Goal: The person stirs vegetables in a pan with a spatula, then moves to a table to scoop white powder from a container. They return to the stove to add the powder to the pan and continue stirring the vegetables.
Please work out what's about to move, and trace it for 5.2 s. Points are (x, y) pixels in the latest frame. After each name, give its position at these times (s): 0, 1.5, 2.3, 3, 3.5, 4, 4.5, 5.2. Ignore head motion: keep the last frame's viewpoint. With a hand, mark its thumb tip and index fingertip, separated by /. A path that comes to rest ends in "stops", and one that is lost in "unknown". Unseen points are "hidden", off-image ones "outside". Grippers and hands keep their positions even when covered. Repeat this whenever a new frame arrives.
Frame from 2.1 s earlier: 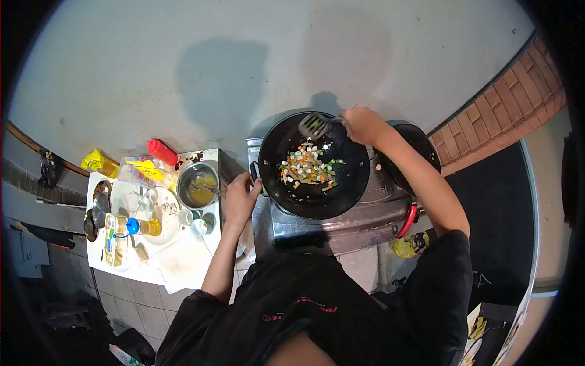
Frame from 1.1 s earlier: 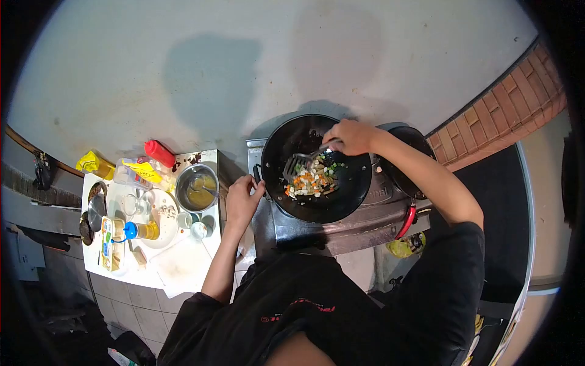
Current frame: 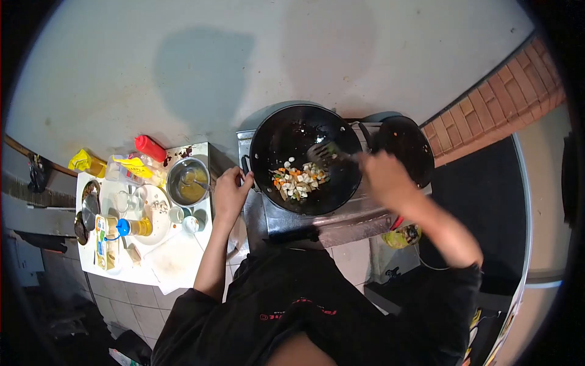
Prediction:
slotted metal spatula: (338, 154) (317, 188) (337, 209) (304, 176) (319, 139) (289, 142) (322, 155) (313, 187)
right hand: (370, 176)/(363, 156) (338, 223)/(338, 201) (360, 239)/(354, 214) (317, 199)/(318, 193) (339, 141)/(343, 145) (312, 134)/(312, 128) (330, 154)/(338, 156) (340, 224)/(332, 194)

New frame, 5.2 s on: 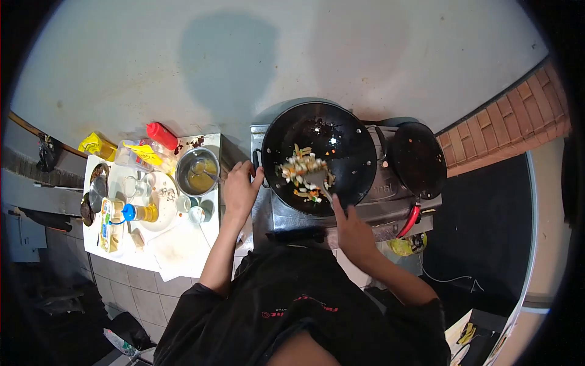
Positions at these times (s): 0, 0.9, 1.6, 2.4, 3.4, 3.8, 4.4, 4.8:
slotted metal spatula: (323, 188) (333, 134) (318, 140) (330, 189) (331, 189) (336, 156) (320, 139) (332, 149)
right hand: (347, 229)/(341, 198) (361, 131)/(361, 125) (350, 134)/(344, 127) (359, 218)/(347, 194) (350, 228)/(347, 195) (365, 170)/(357, 156) (345, 123)/(334, 120) (350, 131)/(341, 127)

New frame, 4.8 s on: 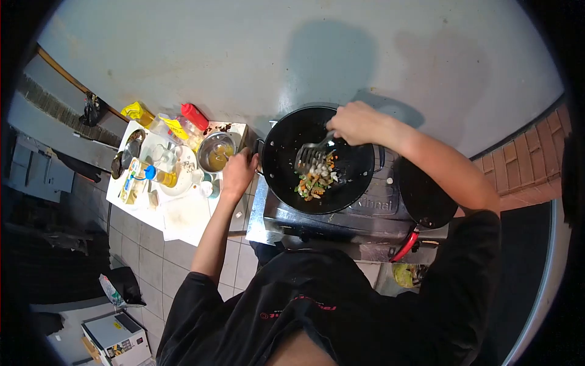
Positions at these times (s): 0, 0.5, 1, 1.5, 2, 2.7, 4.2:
slotted metal spatula: (320, 148) (324, 167) (317, 195) (313, 202) (316, 214) (313, 188) (327, 166)
right hand: (339, 134)/(333, 130) (344, 163)/(341, 160) (329, 234)/(327, 205) (321, 252)/(323, 218) (322, 267)/(325, 231) (327, 226)/(331, 197) (345, 161)/(347, 168)

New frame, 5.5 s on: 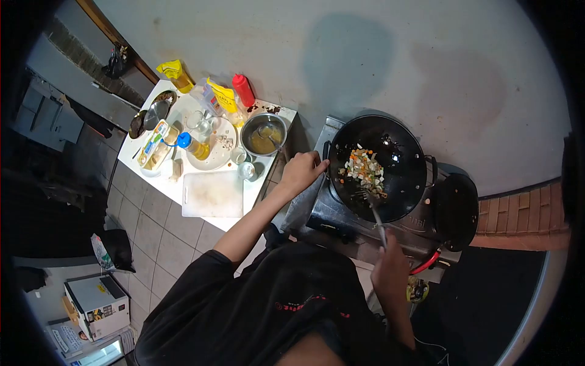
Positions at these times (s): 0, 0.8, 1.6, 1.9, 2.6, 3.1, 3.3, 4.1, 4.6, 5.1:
slotted metal spatula: (374, 209) (388, 182) (381, 128) (380, 137) (388, 170) (389, 203) (377, 203) (365, 204) (368, 182) (388, 177)
right hand: (380, 249)/(390, 225) (406, 218)/(403, 192) (408, 129)/(396, 121) (412, 135)/(399, 128) (405, 163)/(408, 162) (399, 242)/(402, 228) (377, 240)/(383, 222) (359, 241)/(369, 225) (361, 215)/(371, 202) (402, 202)/(405, 190)

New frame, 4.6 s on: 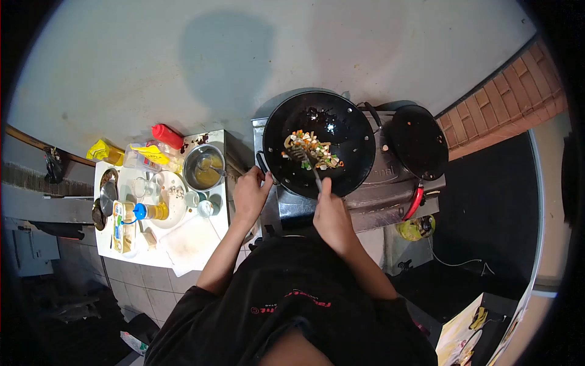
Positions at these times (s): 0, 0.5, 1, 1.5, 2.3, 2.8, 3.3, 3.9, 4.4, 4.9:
slotted metal spatula: (312, 167) (328, 152) (330, 149) (317, 105) (320, 149) (339, 169) (332, 163) (333, 163) (338, 176) (344, 154)
left hand: (270, 171)/(261, 178) (269, 171)/(260, 177) (269, 172)/(261, 178) (270, 171)/(261, 179) (267, 171)/(260, 179) (266, 171)/(260, 178) (267, 175)/(260, 181) (269, 174)/(262, 180) (270, 175)/(262, 182) (269, 180)/(259, 190)
right hand: (321, 201)/(324, 184) (354, 169)/(352, 155) (345, 133)/(352, 139) (340, 105)/(338, 100) (346, 160)/(345, 154) (364, 198)/(362, 177) (365, 185)/(350, 163) (369, 190)/(362, 174) (367, 199)/(364, 189) (372, 185)/(369, 168)

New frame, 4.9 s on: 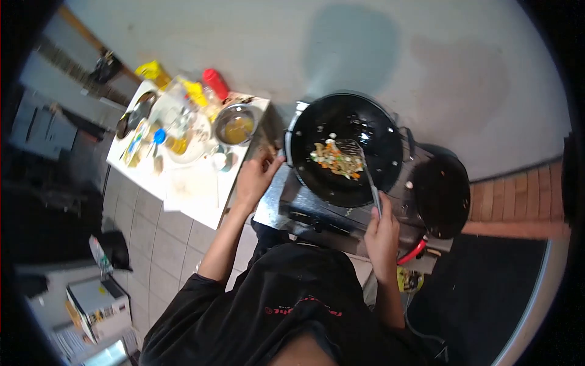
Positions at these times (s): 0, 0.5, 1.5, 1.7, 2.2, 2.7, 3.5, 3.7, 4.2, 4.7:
white lidded seasoning container: hidden hidden (145, 153) (140, 154) (139, 153) (137, 159) (120, 172) (119, 170) (133, 181) (135, 190)
left hand: (283, 157)/(271, 163) (219, 199)/(215, 206) (147, 148)/(149, 151) (141, 147)/(145, 148) (139, 154)/(142, 156) (135, 160)/(139, 163) (121, 184)/(126, 180) (120, 183)/(123, 177) (125, 195)/(126, 189) (128, 204)/(127, 197)
right hand: (377, 207)/(382, 190) (362, 214)/(376, 194) (163, 224)/(162, 213) (148, 189)/(145, 179) (150, 175)/(146, 165) (140, 161)/(135, 152) (122, 169)/(120, 164) (118, 166)/(116, 164) (150, 171)/(150, 168) (175, 181)/(176, 177)

